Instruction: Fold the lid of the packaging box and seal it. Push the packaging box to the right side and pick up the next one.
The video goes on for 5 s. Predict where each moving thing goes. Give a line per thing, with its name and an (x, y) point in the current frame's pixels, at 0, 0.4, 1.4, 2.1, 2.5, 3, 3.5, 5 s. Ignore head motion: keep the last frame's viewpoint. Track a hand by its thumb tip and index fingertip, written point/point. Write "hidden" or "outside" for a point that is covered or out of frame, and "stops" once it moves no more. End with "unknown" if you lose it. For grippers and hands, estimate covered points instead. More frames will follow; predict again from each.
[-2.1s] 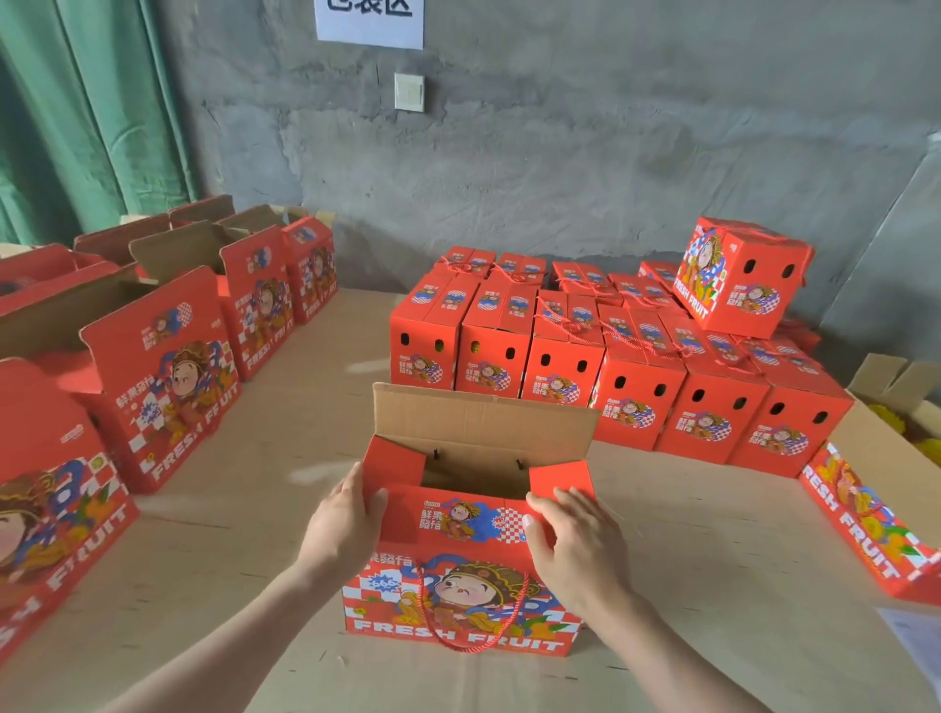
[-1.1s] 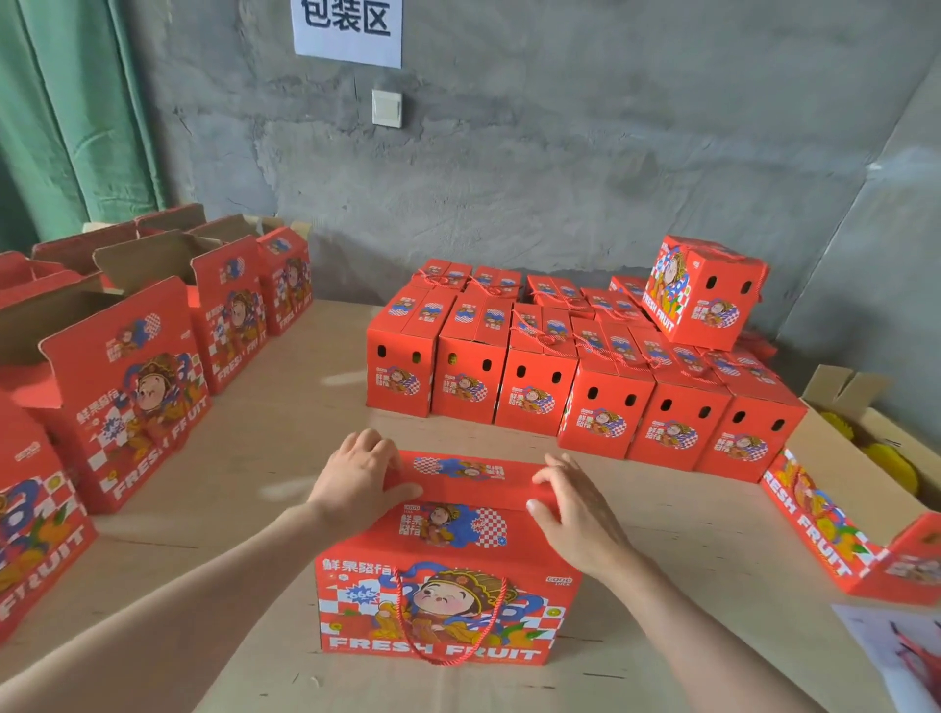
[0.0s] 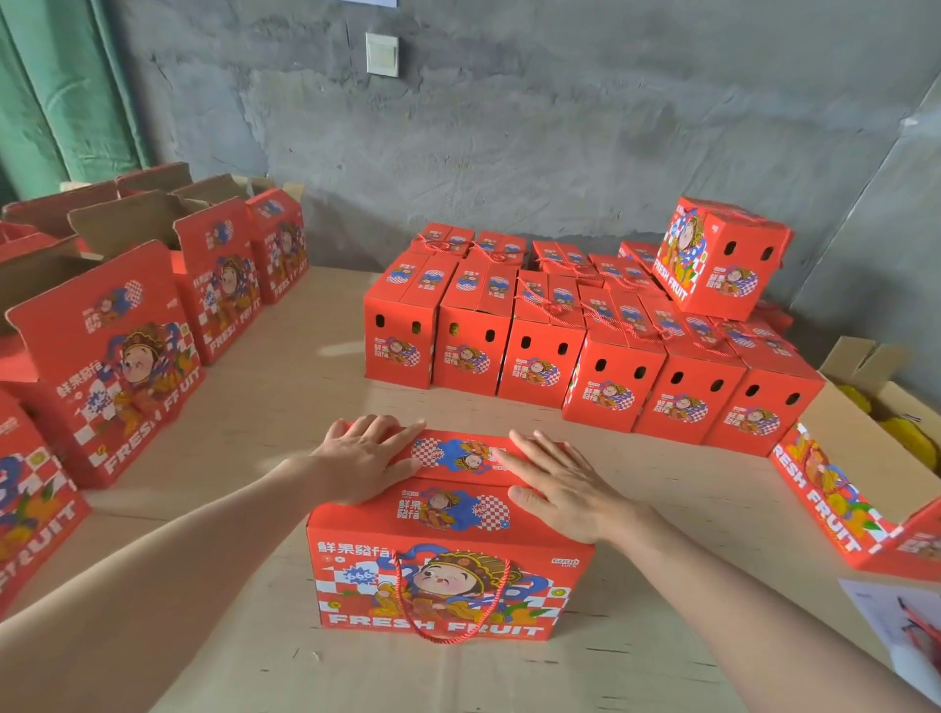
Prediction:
red fruit gift box: (448, 537) (447, 535) (432, 528) (370, 487) (275, 416) (230, 361) (267, 301) (365, 249)
left hand: (419, 460)/(423, 417) (483, 508)/(476, 459) (404, 453)/(427, 424) (365, 509)/(343, 461) (263, 429)/(272, 402) (195, 418)/(205, 395) (246, 324)/(258, 322) (265, 331)/(259, 332)
right hand: (510, 488)/(496, 444) (497, 496)/(490, 448) (447, 529)/(472, 460) (381, 530)/(380, 463) (320, 451)/(287, 397) (291, 464)/(249, 407) (253, 381)/(265, 328) (349, 285)/(360, 254)

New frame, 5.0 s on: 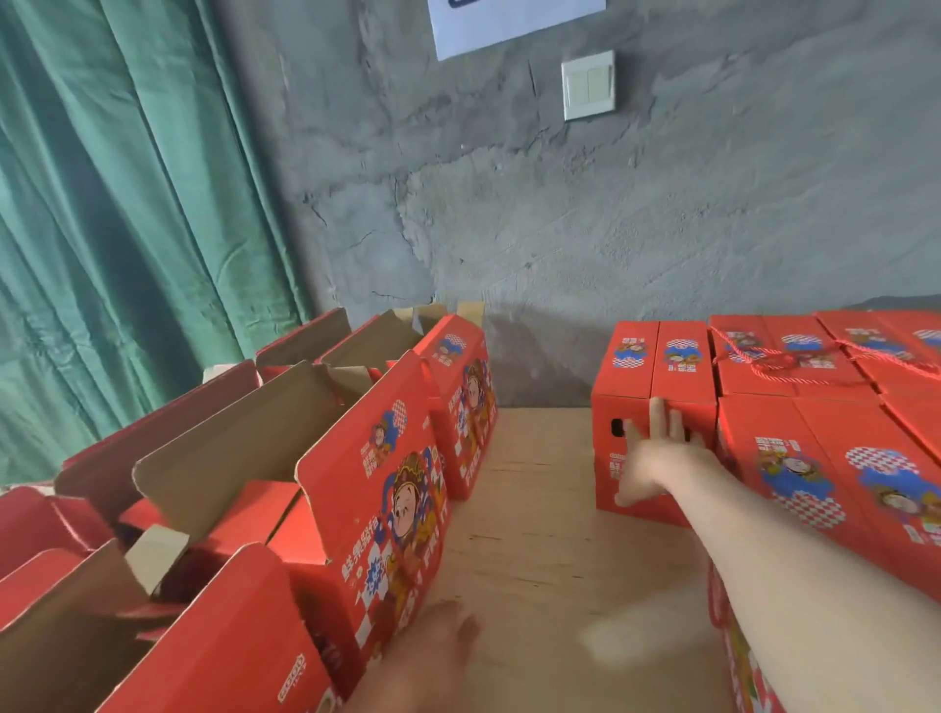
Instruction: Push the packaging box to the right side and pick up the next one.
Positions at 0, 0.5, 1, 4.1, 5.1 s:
red fruit gift box: (324, 507) (370, 520) (426, 535) hidden hidden

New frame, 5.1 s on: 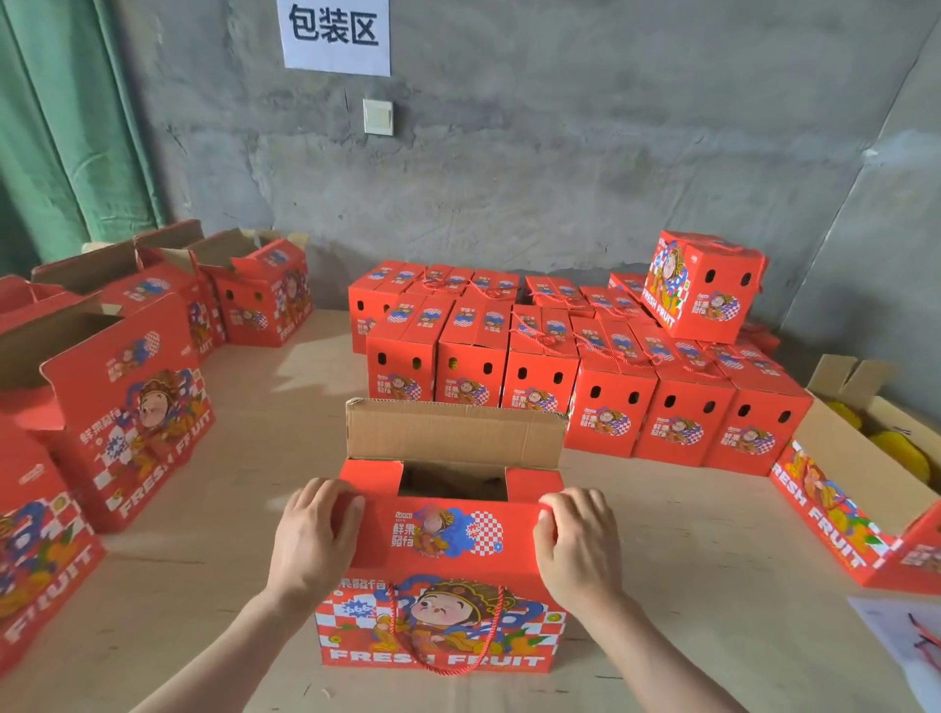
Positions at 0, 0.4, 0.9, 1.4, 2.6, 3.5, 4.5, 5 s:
red fruit gift box: (444, 559) (446, 561) (449, 565) (448, 572) (443, 568) (445, 568) (312, 477) (293, 447)
left hand: (352, 496)/(350, 502) (361, 494)/(360, 507) (388, 506)/(394, 507) (395, 506)/(383, 502) (406, 499)/(417, 453) (471, 522)/(465, 476) (276, 524)/(293, 500) (261, 466)/(254, 467)
right hand: (549, 506)/(545, 513) (540, 507)/(548, 516) (526, 492)/(546, 488) (519, 492)/(531, 497) (515, 507)/(491, 471) (479, 511)/(465, 474) (327, 504)/(297, 464) (285, 496)/(272, 434)

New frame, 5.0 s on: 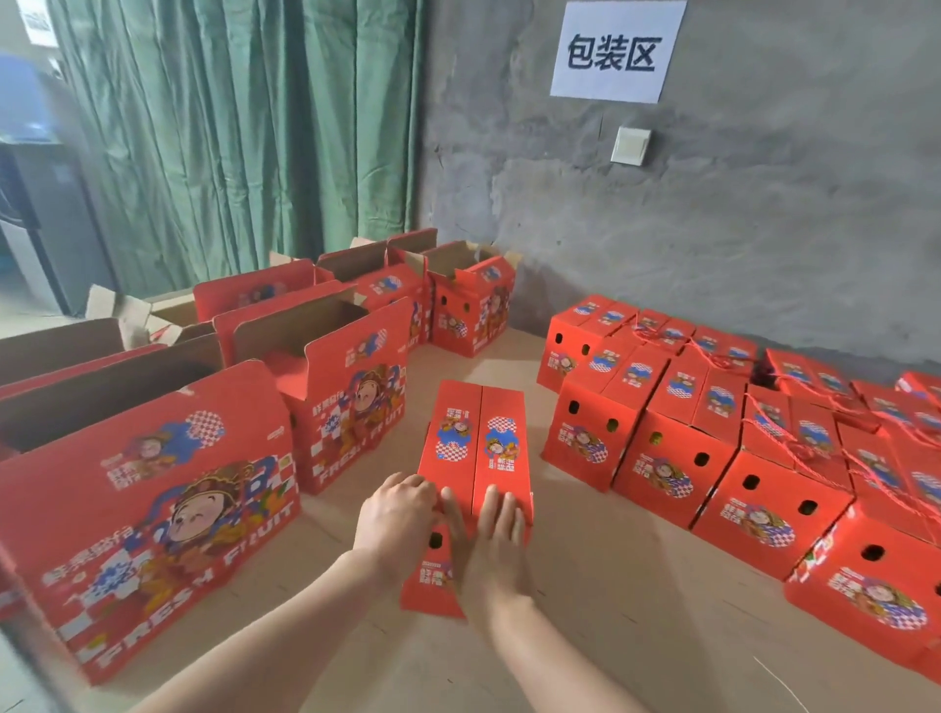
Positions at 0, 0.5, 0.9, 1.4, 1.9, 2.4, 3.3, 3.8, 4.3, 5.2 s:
red fruit gift box: (473, 488) (477, 415) (525, 385) (534, 372) stops
red fruit gift box: (324, 385) (324, 385) (324, 385) (335, 381) (328, 372) (314, 361) (545, 599) (577, 705) (566, 710) (565, 692)
left hand: (442, 501)/(435, 498) (435, 404)/(436, 398) (438, 358)/(451, 318) (396, 338)/(407, 313) (364, 333)/(388, 294) (359, 352)/(344, 375) (454, 499)/(460, 515) unknown
right hand: (455, 541)/(463, 478) (469, 429)/(455, 395) (513, 393)/(509, 362) (508, 383)/(510, 347) (466, 357)/(454, 315) (398, 356)/(393, 358) (530, 587)/(595, 591) (753, 603)/(750, 618) outside (703, 672)/(695, 668)

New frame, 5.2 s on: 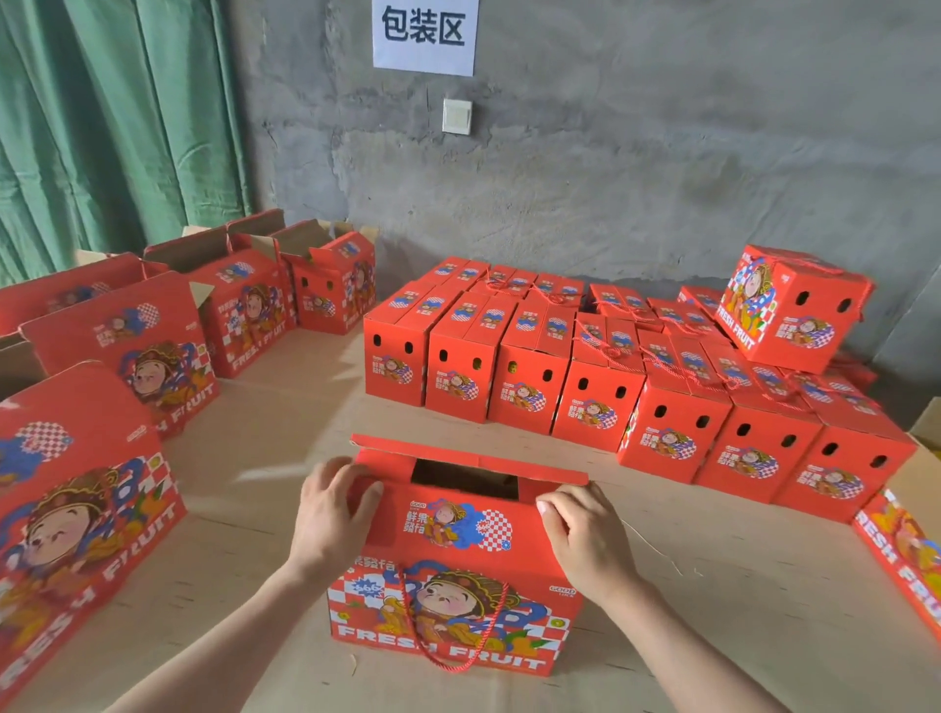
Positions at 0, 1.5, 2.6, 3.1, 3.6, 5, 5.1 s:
red fruit gift box: (456, 559) (455, 560) (454, 561) (450, 561) (449, 559) (451, 527) (439, 516)
left hand: (371, 483)/(368, 477) (403, 487)/(406, 489) (415, 484)/(414, 438) (415, 483)/(423, 438) (414, 476)/(419, 438) (434, 490)/(396, 462) (427, 478)/(396, 451)
right hand: (547, 507)/(541, 507) (520, 521)/(519, 517) (510, 500)/(495, 467) (513, 503)/(495, 462) (505, 519)/(493, 473) (455, 559)/(493, 498) (431, 545)/(484, 493)

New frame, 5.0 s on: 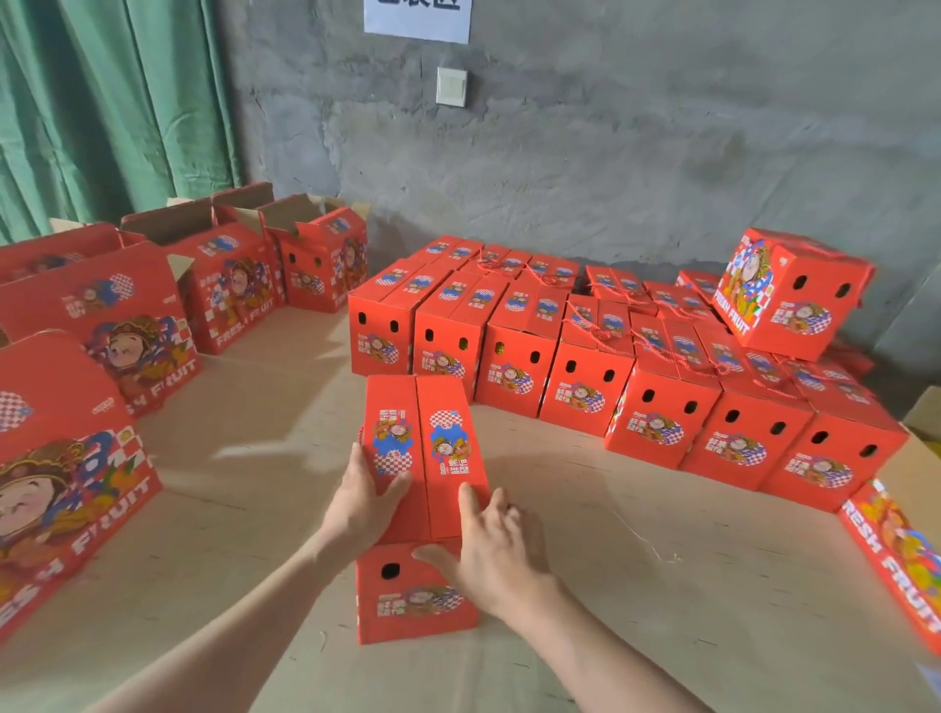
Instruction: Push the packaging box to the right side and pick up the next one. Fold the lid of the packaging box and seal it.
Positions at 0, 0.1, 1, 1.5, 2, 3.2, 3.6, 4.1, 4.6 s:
red fruit gift box: (421, 507) (410, 495) (397, 491) (429, 480) (635, 302) (749, 291) (730, 277) stops
left hand: (406, 469)/(369, 441) (400, 457)/(370, 429) (421, 340)/(390, 368) (411, 471)/(381, 399) (641, 325)/(621, 248) (678, 335)/(684, 306) (663, 351)/(650, 333) (661, 352)/(650, 334) (648, 330)/(648, 334)
right hand: (417, 539)/(466, 479) (398, 524)/(457, 473) (403, 380)/(379, 381) (446, 308)/(436, 305) (667, 80)/(678, 79) (727, 299)/(727, 241) (727, 285)/(714, 231) (676, 326)/(689, 306) (670, 335)/(658, 325)

